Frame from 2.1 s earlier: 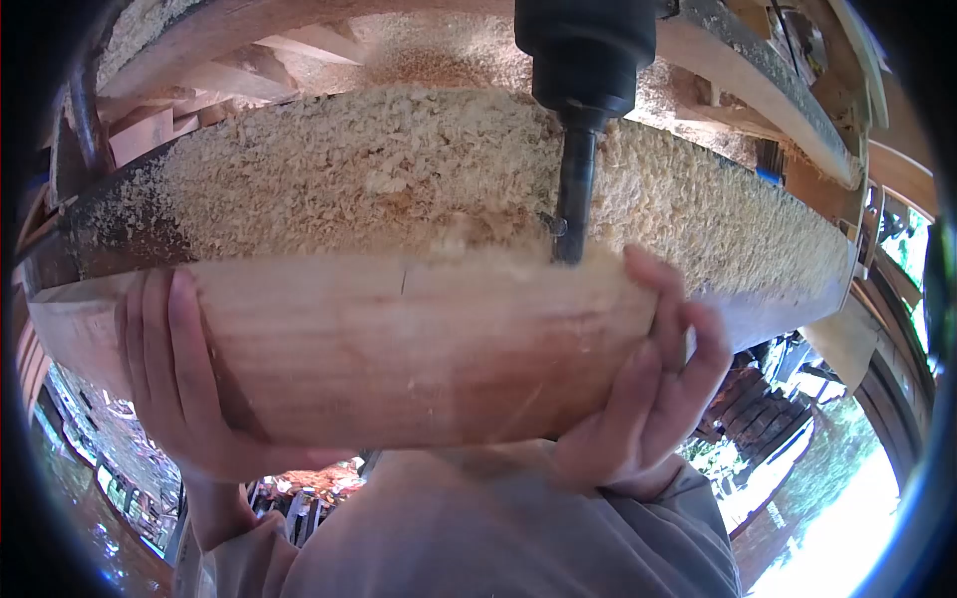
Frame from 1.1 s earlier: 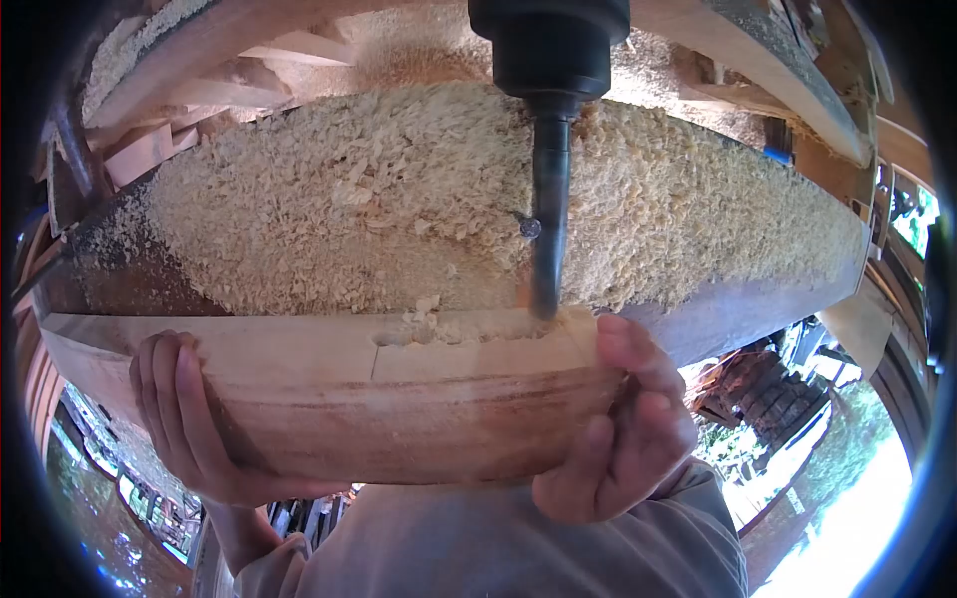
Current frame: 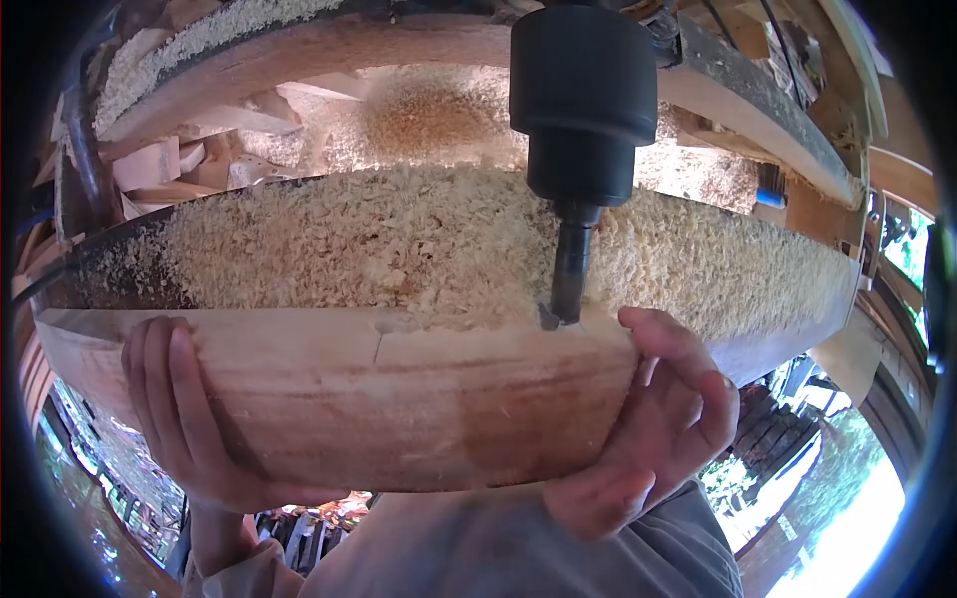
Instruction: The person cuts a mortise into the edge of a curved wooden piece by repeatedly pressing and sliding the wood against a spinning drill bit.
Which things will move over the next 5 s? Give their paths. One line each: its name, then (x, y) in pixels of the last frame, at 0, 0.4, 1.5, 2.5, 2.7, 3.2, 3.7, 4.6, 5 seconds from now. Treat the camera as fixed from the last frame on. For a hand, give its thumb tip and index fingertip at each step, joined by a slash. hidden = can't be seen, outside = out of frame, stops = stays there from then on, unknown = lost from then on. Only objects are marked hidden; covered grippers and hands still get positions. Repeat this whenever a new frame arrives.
curved wooden plank: (344, 395) (347, 465) (367, 468) (405, 451) (385, 449) (428, 455) (412, 443) (413, 472) (439, 420)
left hand: (345, 473)/(174, 329) (342, 485)/(187, 374) (386, 501)/(224, 380) (365, 477)/(204, 345) (368, 481)/(202, 337) (401, 493)/(238, 362) (416, 484)/(253, 354) (448, 520)/(307, 406) (455, 491)/(296, 351)
right hand: (629, 493)/(738, 356) (608, 495)/(664, 399) (637, 506)/(719, 393) (658, 483)/(703, 339) (664, 458)/(714, 329) (680, 451)/(751, 337) (680, 422)/(748, 319) (653, 477)/(745, 399) (733, 390)/(772, 302)

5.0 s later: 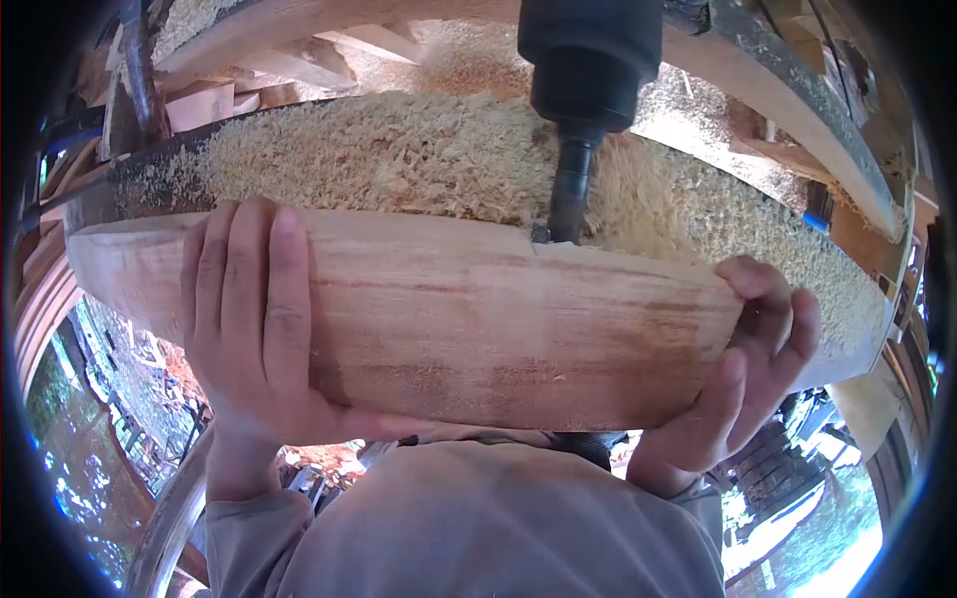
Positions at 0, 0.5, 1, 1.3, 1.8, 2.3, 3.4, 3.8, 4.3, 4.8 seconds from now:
curved wooden plank: (407, 317) (394, 299) (420, 287) (374, 305) (335, 294) (396, 304) (293, 311) (399, 325) (356, 294) (313, 300)
left hand: (424, 425)/(288, 226) (438, 418)/(305, 207) (448, 421)/(313, 208) (377, 374)/(291, 207) (309, 355)/(201, 203) (410, 377)/(293, 195) (314, 365)/(198, 218) (435, 404)/(346, 224) (376, 387)/(292, 208) (322, 355)/(211, 208)
right hand: (746, 362)/(798, 278) (717, 377)/(789, 304) (700, 387)/(763, 396) (592, 465)/(597, 456) (484, 457)/(504, 439) (615, 510)/(625, 459) (471, 480)/(493, 451) (628, 477)/(648, 441) (571, 474)/(583, 429) (487, 486)/(498, 448)

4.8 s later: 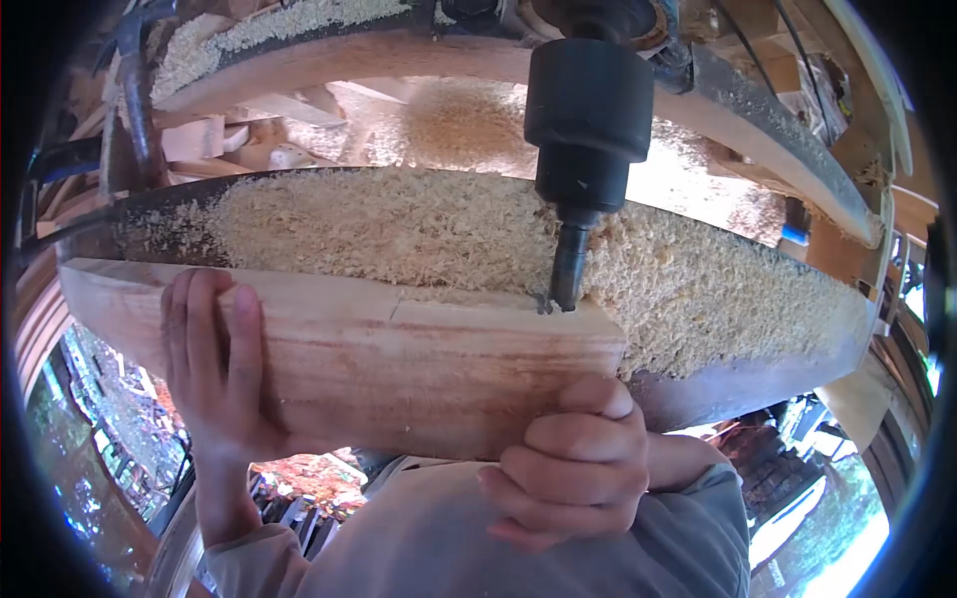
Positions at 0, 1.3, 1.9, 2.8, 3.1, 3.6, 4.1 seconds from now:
curved wooden plank: (347, 363) (285, 429) (250, 477) (281, 501) (332, 486) (418, 493) (425, 452)
left hand: (347, 405)/(242, 280) (338, 412)/(236, 309) (350, 489)/(273, 459) (388, 505)/(309, 510) (384, 551)/(307, 543) (135, 371)/(120, 363) (128, 361)/(126, 349)
right hand: (507, 509)/(514, 478) (485, 513)/(497, 497) (522, 537)/(580, 494) (516, 537)/(525, 478) (701, 493)/(673, 464) (792, 445)/(806, 441) (743, 462)/(787, 417)

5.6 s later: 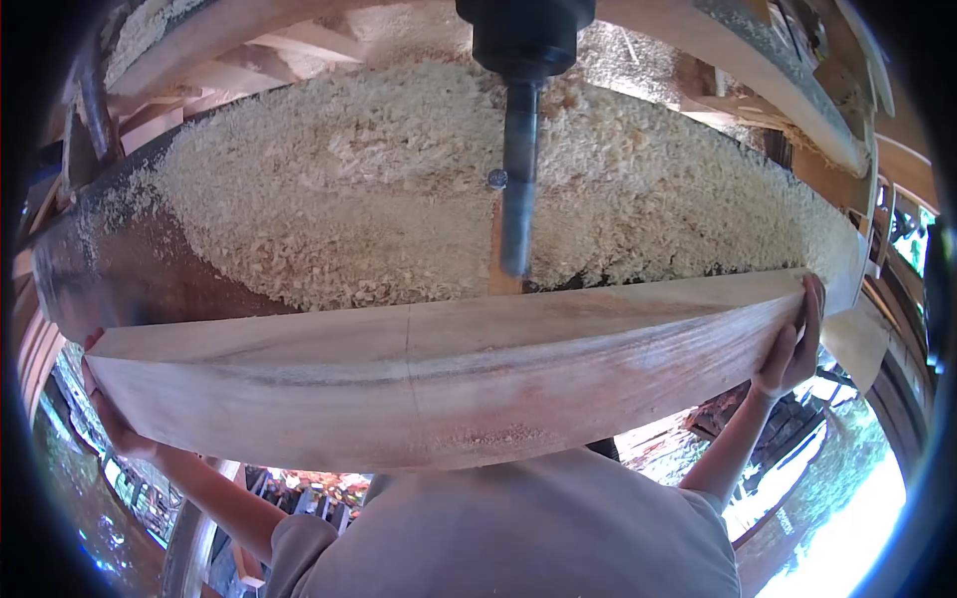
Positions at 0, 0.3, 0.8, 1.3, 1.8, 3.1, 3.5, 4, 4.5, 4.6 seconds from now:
curved wooden plank: (456, 377) (453, 375) (452, 356) (455, 356) (449, 356) (447, 351) (437, 346) (413, 339) stops
left hand: (113, 420)/(88, 346) (91, 346)/(88, 319) (74, 325)/(78, 313) (73, 318)/(76, 308) (72, 317)/(75, 306) (68, 309)/(72, 298) (69, 307)/(73, 300) (72, 339)/(73, 310) stops
right hand: (797, 327)/(815, 284) (794, 369)/(814, 313) (708, 376)/(754, 304) (709, 368)/(752, 303) (710, 371)/(751, 301) (701, 369)/(751, 302) (705, 367)/(750, 297) (709, 378)/(750, 307) (713, 398)/(742, 330) (713, 397)/(741, 330)

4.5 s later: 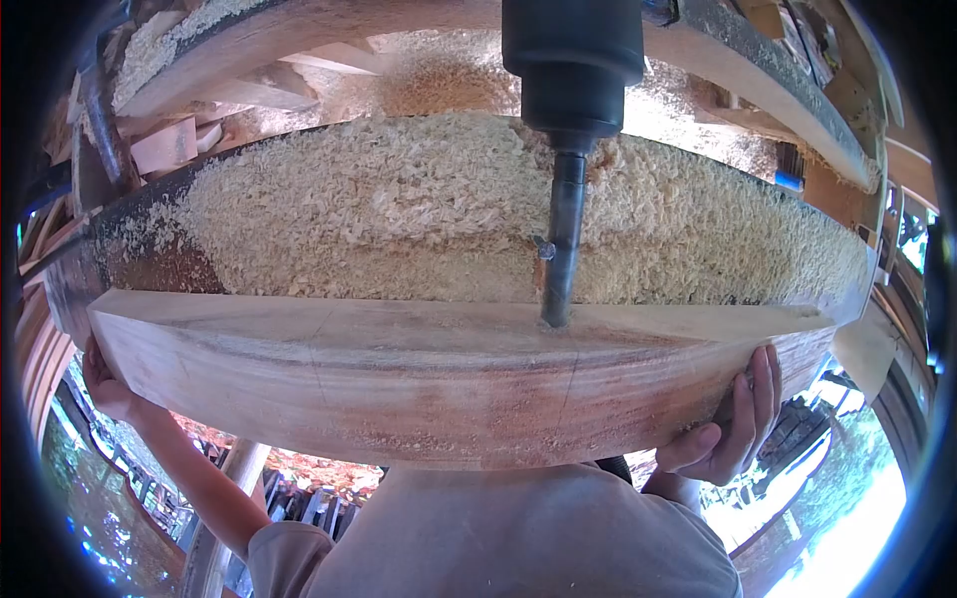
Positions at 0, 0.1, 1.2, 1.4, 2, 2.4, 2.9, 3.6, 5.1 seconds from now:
curved wooden plank: (458, 381) (457, 380) (459, 366) (458, 363) (450, 339) (452, 324) (462, 376) (485, 398) (464, 384)
left hand: (88, 363)/(91, 330) (88, 362)/(91, 329) (86, 323)/(85, 310) (87, 326)/(91, 308) (81, 328)/(84, 301) (79, 303)/(83, 291) (89, 325)/(89, 320) (111, 371)/(108, 340) (100, 385)/(102, 349)
right hand: (721, 431)/(751, 369) (721, 430)/(750, 369) (731, 408)/(771, 356) (729, 417)/(759, 364) (737, 396)/(766, 341) (734, 342)/(795, 267) (704, 389)/(764, 340) (714, 404)/(761, 343) (736, 452)/(761, 375)

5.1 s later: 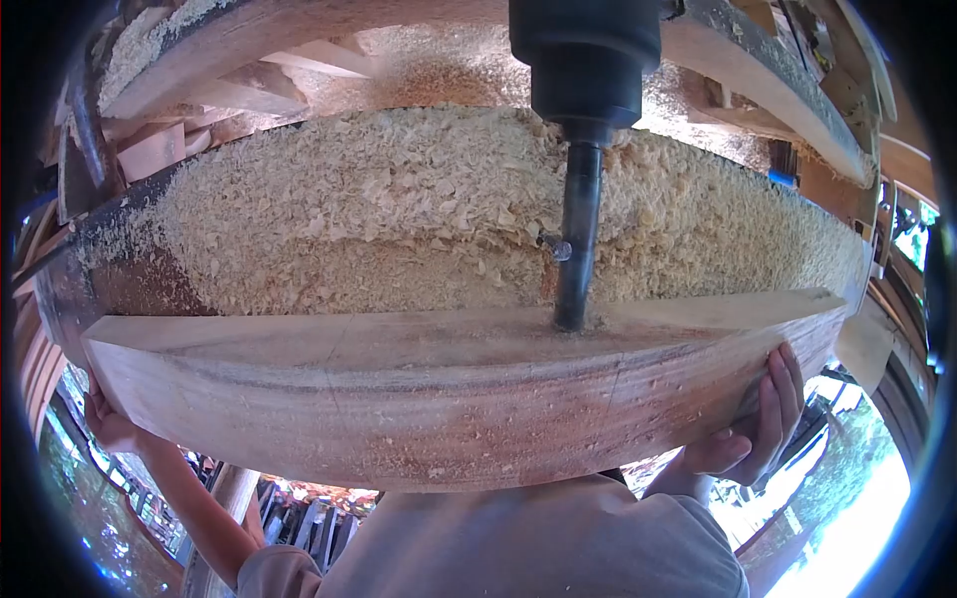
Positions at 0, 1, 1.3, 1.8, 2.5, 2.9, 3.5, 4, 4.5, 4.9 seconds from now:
curved wooden plank: (467, 396) (459, 365) (462, 447) (489, 430) (486, 443) (489, 437) (468, 396) (458, 382) (457, 367) (456, 348)
left hand: (89, 399)/(90, 361) (96, 344)/(92, 326) (102, 374)/(106, 361) (94, 358)/(100, 355) (122, 402)/(92, 415) (109, 399)/(89, 400) (89, 392)/(87, 348) (82, 392)/(80, 354) (82, 389)/(81, 348) (80, 377)/(79, 340)
right hand: (752, 454)/(774, 374) (739, 383)/(795, 322) (708, 447)/(760, 404) (654, 471)/(719, 424) (654, 458)/(691, 464) (652, 444)/(704, 453) (671, 400)/(729, 343) (723, 450)/(769, 357) (745, 419)/(779, 344) (756, 392)/(791, 312)

